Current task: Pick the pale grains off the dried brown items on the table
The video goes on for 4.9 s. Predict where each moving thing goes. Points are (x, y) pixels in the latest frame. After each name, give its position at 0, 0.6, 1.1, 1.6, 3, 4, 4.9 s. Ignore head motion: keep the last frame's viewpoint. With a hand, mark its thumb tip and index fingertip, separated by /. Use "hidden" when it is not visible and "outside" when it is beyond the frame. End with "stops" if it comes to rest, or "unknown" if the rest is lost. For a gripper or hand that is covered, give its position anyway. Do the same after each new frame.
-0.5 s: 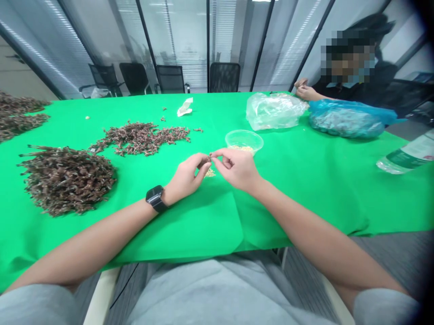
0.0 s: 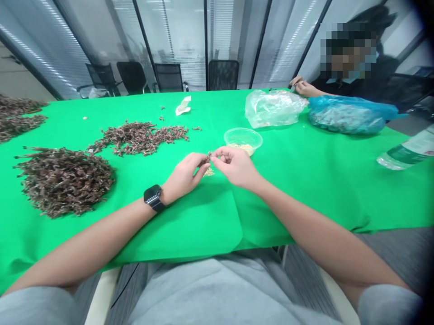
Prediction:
dried brown branched sprig: (210, 157) (209, 158) (210, 159) (212, 160) (208, 159) (208, 158) (210, 166)
right hand: (211, 159)/(212, 163) (212, 160)/(213, 163) (214, 165)/(215, 168) (212, 161)/(221, 165) (206, 157)/(215, 163) (213, 158)/(212, 157) (213, 163)/(211, 164)

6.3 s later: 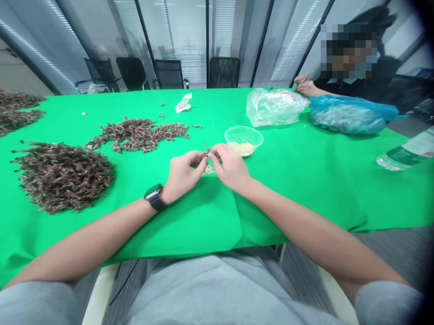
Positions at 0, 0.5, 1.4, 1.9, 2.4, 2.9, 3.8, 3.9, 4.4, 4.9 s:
right hand: (210, 154)/(210, 159) (211, 158)/(211, 163) (214, 157)/(216, 163) (214, 158)/(216, 165) (213, 161)/(215, 165) (213, 163)/(216, 169) (214, 160)/(217, 166) (214, 159)/(215, 164) (212, 161)/(214, 165) (212, 160)/(216, 168)

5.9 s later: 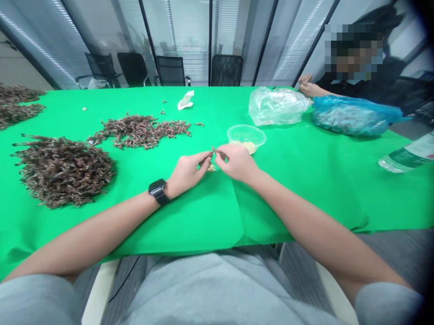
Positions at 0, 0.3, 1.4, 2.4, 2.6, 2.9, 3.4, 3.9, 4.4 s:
left hand: (211, 161)/(215, 155) (211, 162)/(216, 157) (211, 166)/(214, 171) (212, 163)/(219, 158) (213, 164)/(219, 159) (211, 158)/(214, 156) (212, 164)/(211, 160) stops
right hand: (217, 156)/(218, 161) (215, 158)/(217, 161) (213, 166)/(216, 166) (216, 161)/(218, 169) (215, 160)/(218, 170) (215, 158)/(218, 169) (213, 156)/(209, 158) (217, 157)/(216, 156) (211, 157)/(211, 160)

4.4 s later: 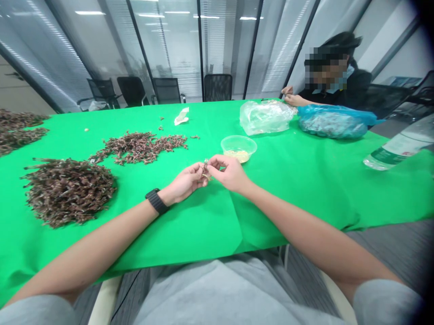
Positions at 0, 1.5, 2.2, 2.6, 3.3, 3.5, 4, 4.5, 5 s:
dried brown branched sprig: (205, 169) (206, 173) (191, 171) (33, 181) (28, 182) (29, 180) (31, 180) (33, 181) hidden
left hand: (210, 173)/(207, 172) (209, 173)/(205, 179) (190, 175)/(189, 173) (37, 180)/(42, 175) (16, 183)/(28, 182) (22, 181)/(27, 179) (34, 181)/(24, 178) (34, 182)/(26, 178) (27, 173)/(28, 173)
right hand: (207, 168)/(207, 170) (209, 173)/(209, 183) (211, 165)/(211, 174) (210, 168)/(211, 177) stops

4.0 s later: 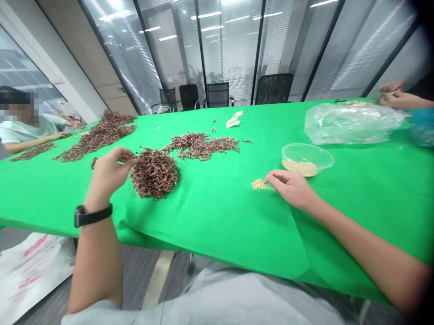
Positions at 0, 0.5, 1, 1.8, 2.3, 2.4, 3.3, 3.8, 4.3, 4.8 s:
small dried brown sprig: hidden hidden hidden hidden (234, 151) (235, 149) (266, 173) stops
left hand: (138, 161)/(133, 158) (138, 161)/(134, 158) (137, 155)/(137, 155) (235, 148)/(239, 149) (234, 152)/(236, 148) (236, 150)/(237, 147) (266, 174)/(264, 174) stops
right hand: (267, 179)/(266, 187) (267, 179)/(266, 188) (267, 177)/(266, 185) (263, 184)/(262, 183) (263, 186)/(264, 185) (263, 186)/(265, 187) (266, 174)/(266, 178) (264, 175)/(266, 179) (266, 178)/(268, 177) (266, 171)/(268, 174)

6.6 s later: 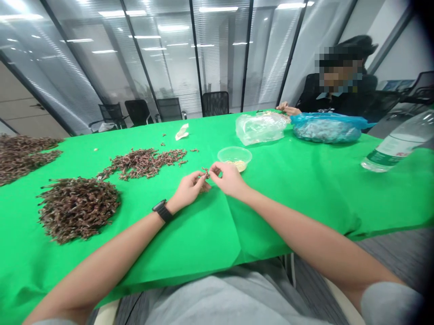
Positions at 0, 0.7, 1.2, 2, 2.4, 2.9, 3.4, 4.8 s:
left hand: (208, 176)/(209, 179) (210, 179)/(210, 181) (209, 182)/(210, 182) (209, 180)/(211, 183) (207, 177)/(208, 177) (201, 173)/(202, 173) stops
right hand: (210, 172)/(210, 175) (210, 175)/(210, 177) (210, 175)/(209, 177) (210, 175)/(210, 169) (209, 175)/(207, 170) (208, 183)/(208, 181) (209, 180)/(209, 183) (208, 175)/(209, 178)

